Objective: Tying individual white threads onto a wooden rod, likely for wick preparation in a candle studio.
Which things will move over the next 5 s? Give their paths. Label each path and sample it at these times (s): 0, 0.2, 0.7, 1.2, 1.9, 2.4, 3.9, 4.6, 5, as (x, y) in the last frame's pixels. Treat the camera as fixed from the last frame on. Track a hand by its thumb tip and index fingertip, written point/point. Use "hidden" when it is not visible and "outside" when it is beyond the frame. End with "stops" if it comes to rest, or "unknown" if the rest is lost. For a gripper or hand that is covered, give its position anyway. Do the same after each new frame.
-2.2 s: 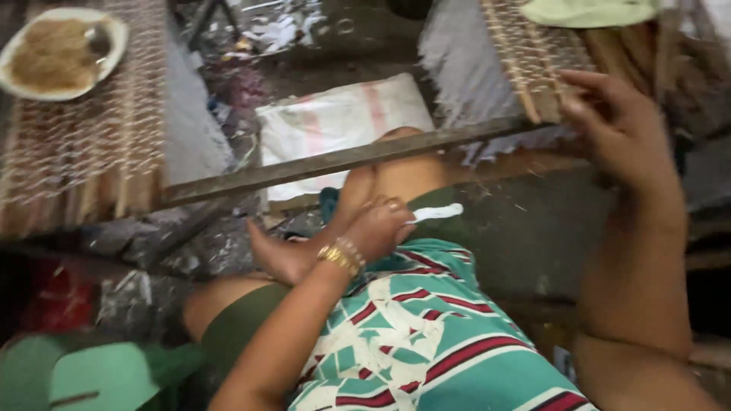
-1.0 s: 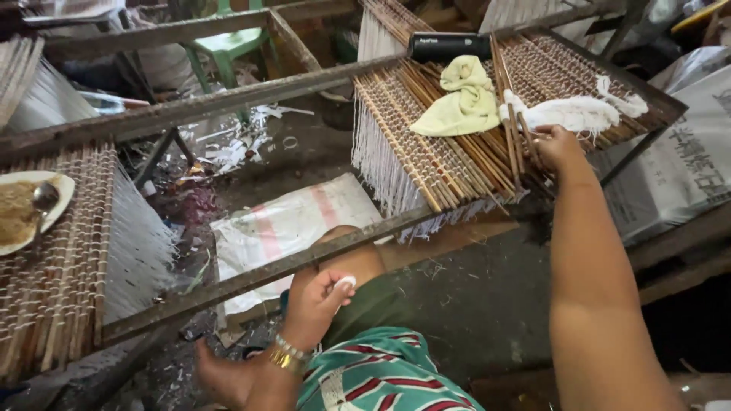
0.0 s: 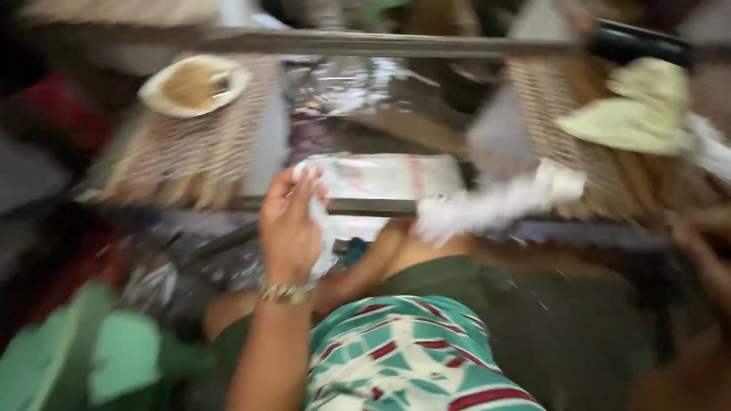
wooden rod: hidden (444, 207) (431, 214) (413, 222) (402, 231) (391, 235) (376, 211) (379, 213) (379, 217)
large white thread bundle: (503, 203) (458, 270) (451, 264) (441, 257) (431, 273) (430, 265) (399, 254) stops
small white thread bundle: (318, 217) (280, 196) (262, 232) (268, 223) (392, 247) (416, 253) hidden hidden hidden
left hand: (308, 181)/(303, 176) (266, 184)/(256, 176) (234, 197)/(222, 187) (283, 202)/(297, 193) (391, 235)/(381, 254) (424, 255)/(416, 270) (362, 223)/(360, 222) (396, 231)/(398, 227) (390, 229)/(384, 225)
right hand: (681, 228)/(677, 223) (610, 245)/(600, 237) unknown

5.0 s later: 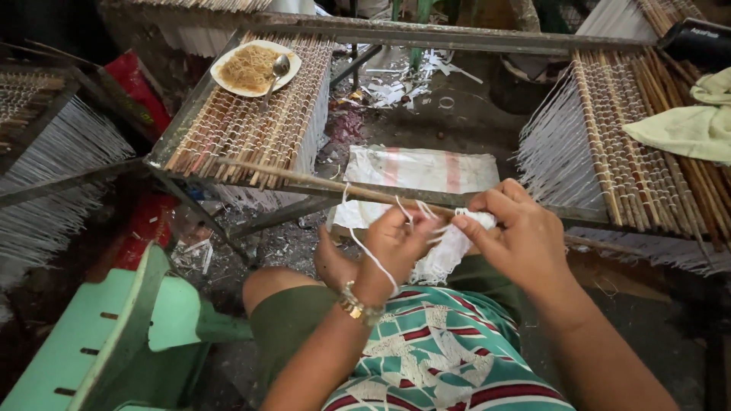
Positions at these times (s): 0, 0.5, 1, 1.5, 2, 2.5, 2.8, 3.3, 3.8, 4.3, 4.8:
wooden rod: (428, 208) (443, 206) (445, 201) (442, 198) (467, 197) (487, 149) (505, 106) (431, 186) (424, 184) (388, 182) (394, 176)
large white thread bundle: (449, 245) (462, 250) (450, 246) (451, 250) (474, 233) (495, 214) (530, 201) (453, 232) (460, 233) (447, 237) (450, 230)
left hand: (438, 221)/(431, 217) (406, 218)/(413, 215) (337, 210)/(341, 204) (392, 195)/(403, 218) (307, 181)/(316, 192) (310, 192)/(330, 213) (316, 227)/(340, 240) (409, 180)/(425, 176) (405, 193)/(415, 194) (425, 199)/(423, 193) (438, 205)/(445, 203)
right hand: (458, 222)/(473, 214) (462, 216)/(489, 217) (490, 208)/(463, 198) (470, 207)/(449, 190) (488, 204)/(481, 199) (529, 156)/(521, 148) (546, 119)/(543, 103) (485, 203)/(478, 189) (473, 197)/(476, 197) (472, 194)/(471, 201) (460, 207)/(473, 195)

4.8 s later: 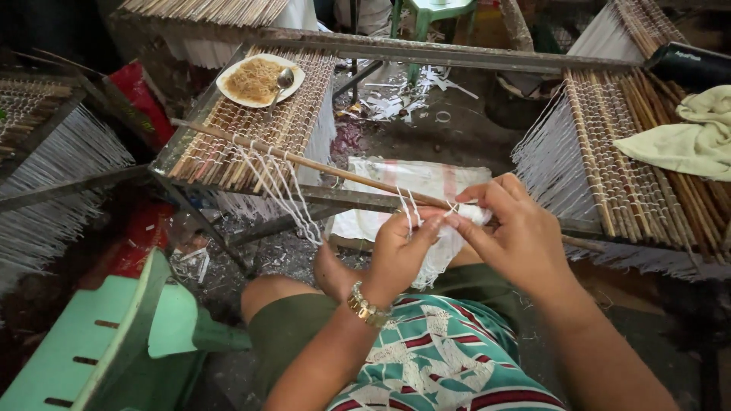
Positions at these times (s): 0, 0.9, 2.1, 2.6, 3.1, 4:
wooden rod: (394, 190) (405, 194) (386, 183) (421, 188) (419, 177) (397, 188)
left hand: (437, 217)/(443, 216) (412, 212)/(411, 210) (381, 194)/(395, 208) (317, 186)/(325, 193) (329, 182)/(335, 195) (411, 186)/(430, 181)
right hand: (458, 220)/(470, 208) (454, 213)/(473, 202) (451, 206)/(456, 195) (480, 206)/(484, 198) (482, 190)/(487, 181) (467, 205)/(463, 193)

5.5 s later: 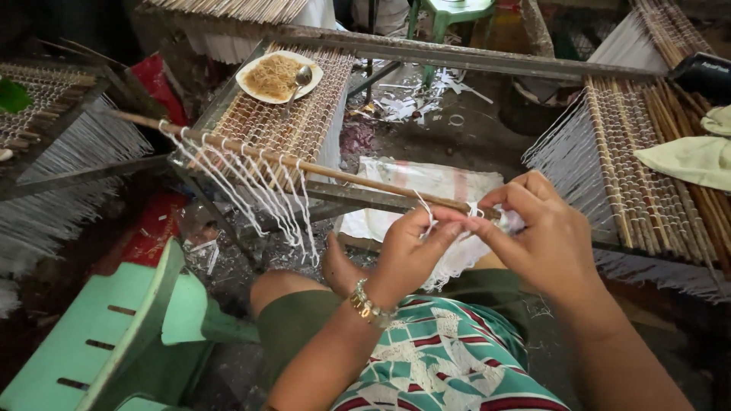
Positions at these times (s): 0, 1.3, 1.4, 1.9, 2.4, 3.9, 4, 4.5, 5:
wooden rod: (360, 182) (360, 180) (355, 179) (354, 176) (365, 174) (386, 130) (392, 113) (393, 131) (399, 94)
large white thread bundle: (466, 249) (469, 251) (469, 255) (467, 249) (473, 249) (508, 224) (515, 221) (504, 200) (526, 205)
left hand: (456, 220)/(459, 221) (424, 206)/(435, 205) (435, 211)/(445, 210) (447, 216)/(448, 219) (386, 192)/(392, 198) (337, 206)/(356, 228) (333, 222)/(349, 243) (348, 245)/(351, 266) (365, 281)/(369, 272)
right hand: (475, 215)/(486, 211) (478, 209)/(496, 210) (478, 210)/(492, 210) (470, 209)/(493, 210) (510, 206)/(492, 197) (523, 159)/(534, 152) (528, 141)/(543, 134) (515, 140)/(528, 130) (541, 123)/(557, 113)

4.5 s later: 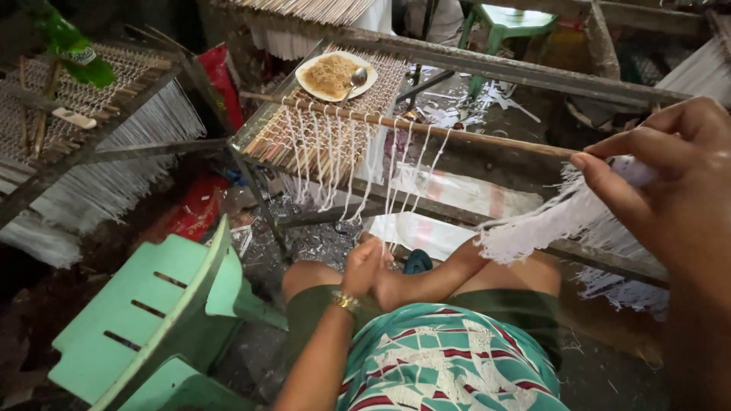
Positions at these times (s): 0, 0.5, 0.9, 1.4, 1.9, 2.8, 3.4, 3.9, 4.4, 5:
wooden rod: (451, 134) (463, 98) (416, 171) (381, 177) (374, 159) (379, 154) (376, 148) (358, 152) (358, 153) (375, 157)
large white thread bundle: (560, 215) (584, 222) (517, 249) (522, 262) (527, 264) (514, 253) (512, 255) (514, 254) (509, 257) (505, 259)
left hand: (383, 244)/(383, 265) (397, 280)/(401, 273) (515, 209)/(528, 197) (526, 236)/(532, 236) (532, 244)/(530, 239) (504, 222)/(507, 226) (490, 216)/(497, 220) (509, 241)/(499, 231) (502, 227)/(504, 232) (476, 219)/(473, 213)
right hand: (580, 155)/(595, 146) (612, 140)/(630, 132) (557, 220)/(548, 207) (558, 229)/(562, 221) (543, 231)/(555, 225) (552, 228)/(545, 217) (538, 229)/(537, 217) (552, 217)/(528, 213) (552, 223)/(536, 211) (554, 224)/(541, 216)

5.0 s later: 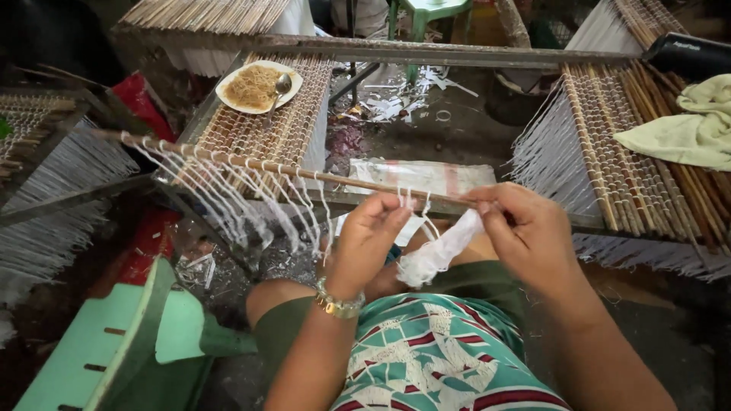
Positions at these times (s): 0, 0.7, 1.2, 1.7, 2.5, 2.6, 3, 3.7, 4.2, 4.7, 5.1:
wooden rod: (297, 172) (292, 158) (297, 156) (345, 85) (293, 158) (288, 157) (279, 148) (282, 152) (276, 156) (242, 178) (175, 175)
large white thread bundle: (443, 248) (451, 246) (450, 231) (490, 210) (452, 243) (459, 239) (459, 235) (451, 233) (451, 237) (421, 245) (446, 273)
left hand: (410, 214)/(408, 208) (377, 191)/(394, 208) (346, 184)/(357, 199) (337, 238)/(351, 254) (437, 203)/(441, 205) (457, 215)/(455, 212) (463, 219)/(451, 221) (442, 212)/(445, 209) (445, 218)/(447, 214) (391, 199)/(405, 194) (273, 180)/(293, 175)
right hand: (480, 205)/(468, 199) (470, 201)/(471, 198) (479, 199)/(482, 198) (536, 129)/(548, 133) (484, 202)/(477, 193) (480, 205)/(476, 193) (479, 196)/(474, 186) (466, 202)/(463, 185) (459, 201)/(469, 186) (443, 216)/(434, 206) (510, 266)/(509, 254)

